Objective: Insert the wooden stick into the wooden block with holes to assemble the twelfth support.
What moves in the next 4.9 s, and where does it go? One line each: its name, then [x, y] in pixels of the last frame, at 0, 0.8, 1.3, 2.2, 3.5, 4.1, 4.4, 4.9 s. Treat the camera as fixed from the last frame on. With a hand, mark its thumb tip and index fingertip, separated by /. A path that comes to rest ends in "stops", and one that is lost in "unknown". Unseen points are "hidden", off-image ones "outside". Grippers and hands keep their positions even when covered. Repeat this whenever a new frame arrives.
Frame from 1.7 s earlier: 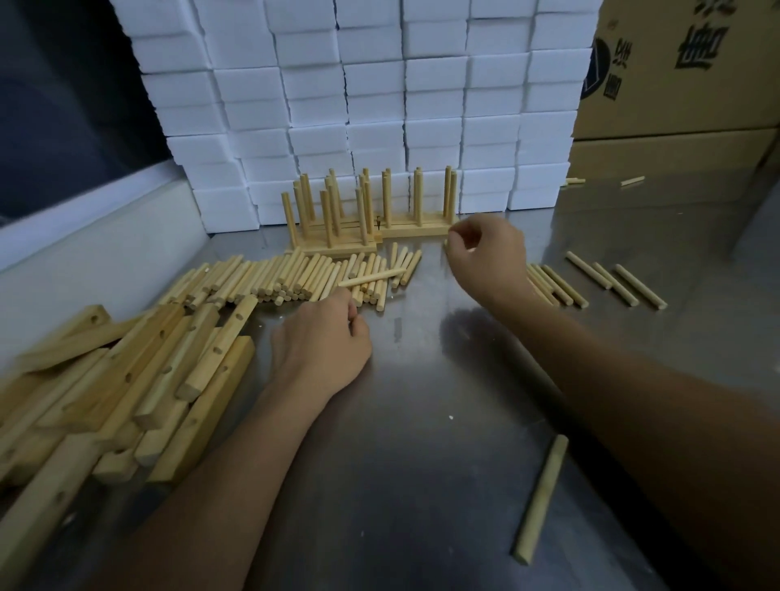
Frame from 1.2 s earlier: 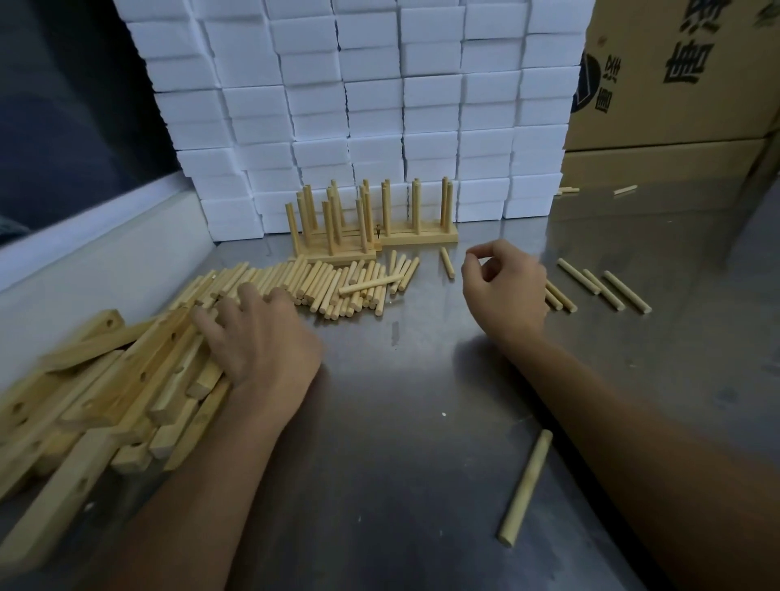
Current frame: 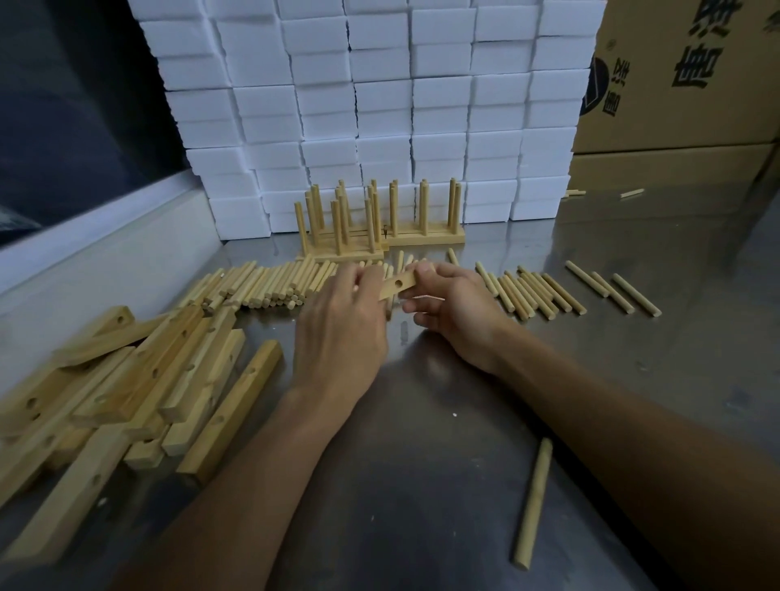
wooden block with holes: [375, 294] [399, 291] [399, 295] [322, 282] [344, 276] [361, 278] stops
wooden stick: hidden hidden hidden hidden [430, 268] [426, 277] [421, 258] [409, 269]
wooden stick: [533, 502] [533, 502] [533, 502] [552, 524] [581, 516] stops
left hand: [376, 303]/[374, 281] [403, 312]/[388, 295] [397, 296]/[403, 308] [324, 277]/[338, 286] [340, 284]/[352, 298] [354, 284]/[364, 296] [364, 286]/[373, 293] [368, 280]/[382, 291]
right hand: [415, 265]/[402, 278] [422, 266]/[413, 273] [415, 258]/[419, 276] [363, 324]/[371, 294] [431, 300]/[425, 270] [405, 261]/[438, 303] [423, 263]/[415, 278] [412, 275]/[400, 283]

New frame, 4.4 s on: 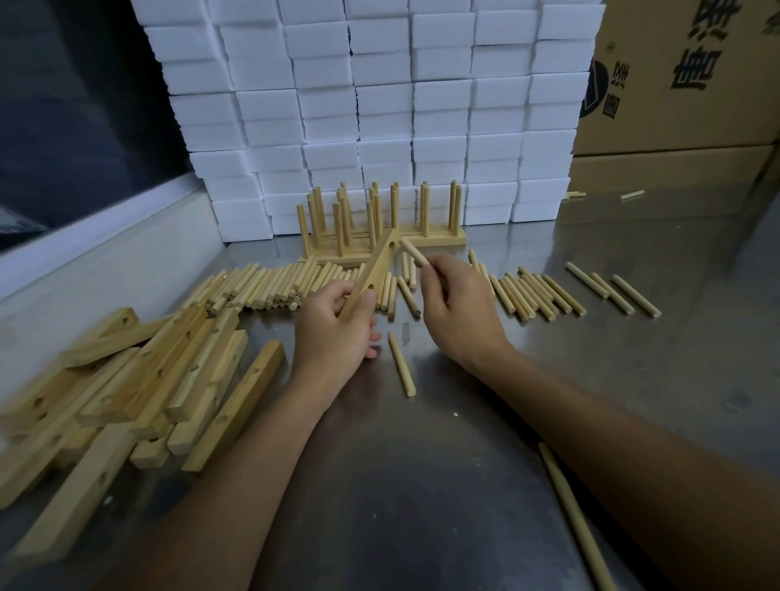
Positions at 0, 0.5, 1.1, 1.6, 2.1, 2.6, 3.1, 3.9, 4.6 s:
wooden block with holes: [368, 279] [365, 279] [379, 288] [394, 287] [377, 285] [380, 289] [351, 299] [332, 303] [344, 306]
wooden stick: [422, 260] [410, 271] [430, 269] [437, 271] [422, 266] [422, 270] [390, 237] [347, 233] [357, 231]
wooden stick: [402, 364] [402, 364] [402, 364] [402, 364] [402, 364] [402, 364] [402, 364] [418, 306] [429, 265]
left hand: [366, 288]/[375, 294] [370, 282]/[384, 292] [381, 298]/[379, 321] [392, 301]/[386, 304] [383, 299]/[380, 276] [384, 294]/[376, 258] [351, 281]/[365, 279] [329, 282]/[346, 288] [342, 290]/[359, 296]
right hand: [424, 264]/[416, 280] [413, 276]/[401, 285] [433, 267]/[428, 258] [436, 265]/[436, 279] [419, 264]/[419, 257] [423, 260]/[424, 275] [407, 252]/[408, 250] [391, 275]/[397, 293] [432, 259]/[437, 259]

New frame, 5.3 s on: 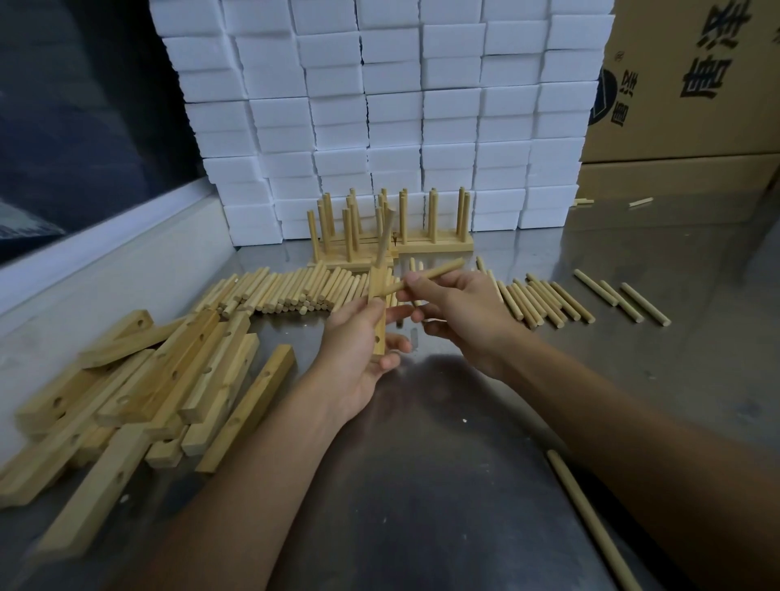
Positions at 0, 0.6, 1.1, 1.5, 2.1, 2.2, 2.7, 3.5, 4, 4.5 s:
wooden block with holes: [378, 308] [383, 312] [386, 314] [387, 316] [399, 309] [396, 310] [382, 309] [370, 303] stops
wooden stick: [385, 239] [404, 243] [411, 246] [414, 249] [400, 238] [387, 239] [365, 241] [347, 237] stops
wooden stick: [423, 277] [411, 272] [408, 273] [412, 271] [419, 260] [408, 262] [387, 260] [369, 256] stops
left hand: [380, 302]/[395, 298] [391, 319]/[406, 297] [397, 322]/[413, 302] [396, 321]/[410, 303] [399, 307]/[416, 302] [396, 306]/[413, 302] [383, 305]/[393, 306] [373, 298]/[386, 302] stops
right hand: [409, 276]/[400, 292] [394, 282]/[394, 286] [391, 280]/[403, 298] [391, 277]/[406, 299] [400, 269]/[403, 284] [395, 266]/[401, 288] [430, 311]/[450, 319] [451, 267]/[456, 305] [429, 283]/[442, 309] [459, 260]/[453, 266]

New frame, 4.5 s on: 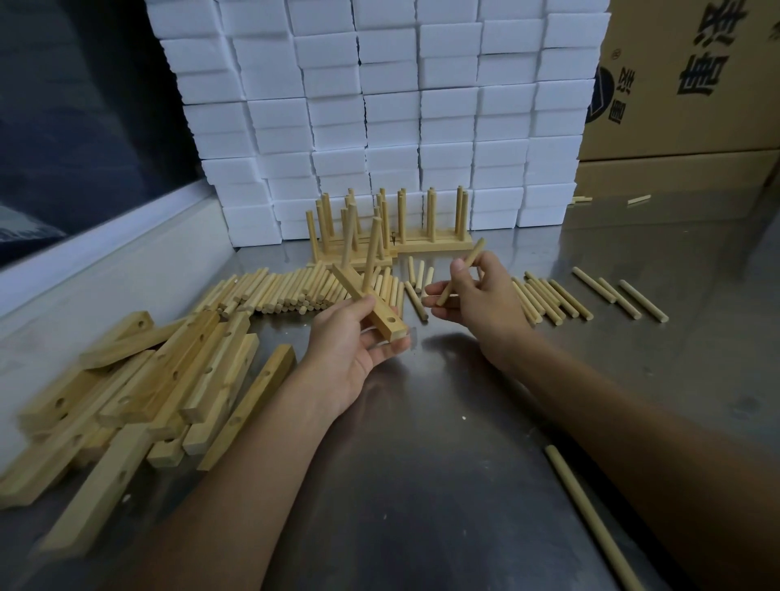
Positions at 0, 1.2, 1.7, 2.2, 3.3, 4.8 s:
wooden block with holes: [368, 301] [368, 301] [370, 303] [370, 306] [419, 273] [430, 250]
wooden stick: [349, 238] [345, 238] [349, 238] [349, 241] [392, 222] [405, 222]
wooden stick: [370, 255] [369, 255] [373, 257] [371, 258] [429, 235] [436, 221]
wooden stick: [461, 272] [409, 280] [399, 282] [398, 285] [469, 253] [464, 219]
left hand: [374, 299]/[385, 300] [370, 296]/[387, 293] [372, 299]/[387, 294] [371, 300]/[388, 299] [373, 309]/[381, 309] [373, 321]/[374, 323]
right hand: [457, 259]/[451, 265] [403, 279]/[395, 277] [390, 286]/[386, 281] [385, 294]/[394, 292] [446, 284]/[450, 282] [472, 242]/[468, 244]

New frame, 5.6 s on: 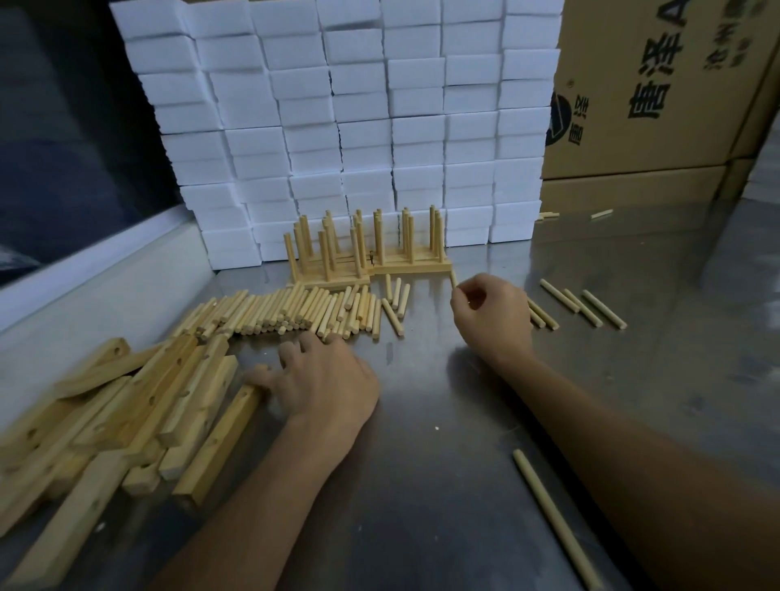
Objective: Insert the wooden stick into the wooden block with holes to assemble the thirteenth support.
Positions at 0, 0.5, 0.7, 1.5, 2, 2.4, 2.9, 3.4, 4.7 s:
wooden block with holes: [221, 442] [251, 406] [263, 407] [379, 320] [381, 314] [344, 327] [351, 325] [355, 325] [369, 316]
wooden stick: [392, 318] [392, 318] [392, 318] [392, 318] [392, 318] [392, 318] [413, 338] [421, 317] [412, 311]
left hand: [350, 355]/[328, 354] [328, 360]/[306, 331] [309, 358]/[301, 332] [396, 327]/[383, 305] [378, 320]/[391, 311] [343, 313]/[357, 320] [352, 308]/[360, 314] [355, 306]/[360, 314] [378, 320]/[361, 326]
right hand: [457, 288]/[455, 292] [454, 292]/[451, 294] [452, 292]/[450, 294] [392, 301]/[386, 317] [393, 308]/[388, 306] [382, 327]/[389, 310] [407, 338]/[415, 322] [413, 313]/[416, 316] [406, 304]/[398, 317]

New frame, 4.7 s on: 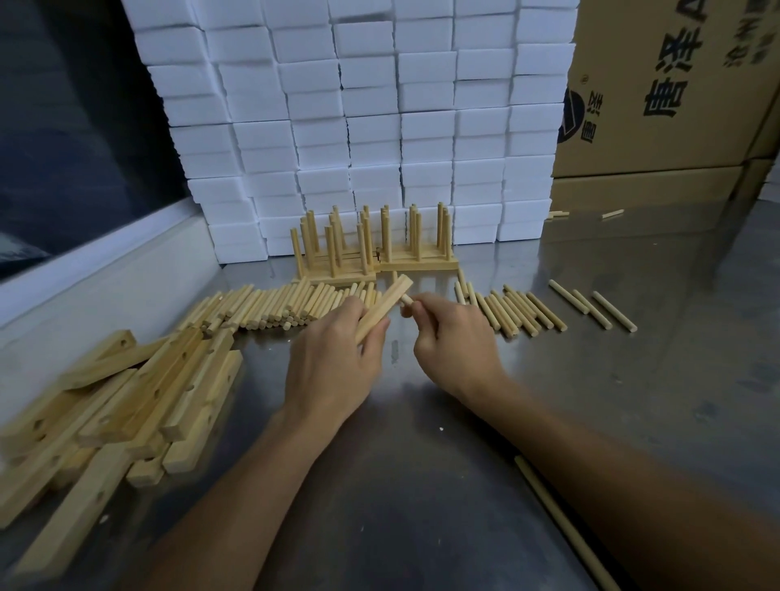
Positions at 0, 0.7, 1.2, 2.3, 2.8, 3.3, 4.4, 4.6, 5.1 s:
wooden block with holes: [375, 314] [384, 343] [383, 349] [363, 333] [365, 329] [367, 329] [366, 329] [374, 328] [375, 330]
wooden stick: [418, 310] [423, 278] [426, 281] [377, 261] [380, 261] [379, 259] [384, 263] [395, 260] [397, 264]
wooden stick: hidden hidden hidden [424, 296] [417, 299] [409, 297] [423, 298] [411, 301] [402, 301]
left hand: [384, 318]/[366, 324] [391, 317]/[390, 336] [392, 323]/[393, 340] [363, 324]/[378, 324] [364, 322]/[377, 322] [367, 322]/[380, 321] [368, 321]/[379, 323] [376, 321]/[385, 320] [390, 334]/[392, 318]
right hand: [413, 302]/[404, 315] [408, 291]/[409, 282] [413, 284]/[415, 292] [441, 325]/[438, 307] [426, 314]/[415, 305] [424, 293]/[427, 297] [457, 277]/[439, 283] [445, 277]/[427, 285] [433, 274]/[423, 281]

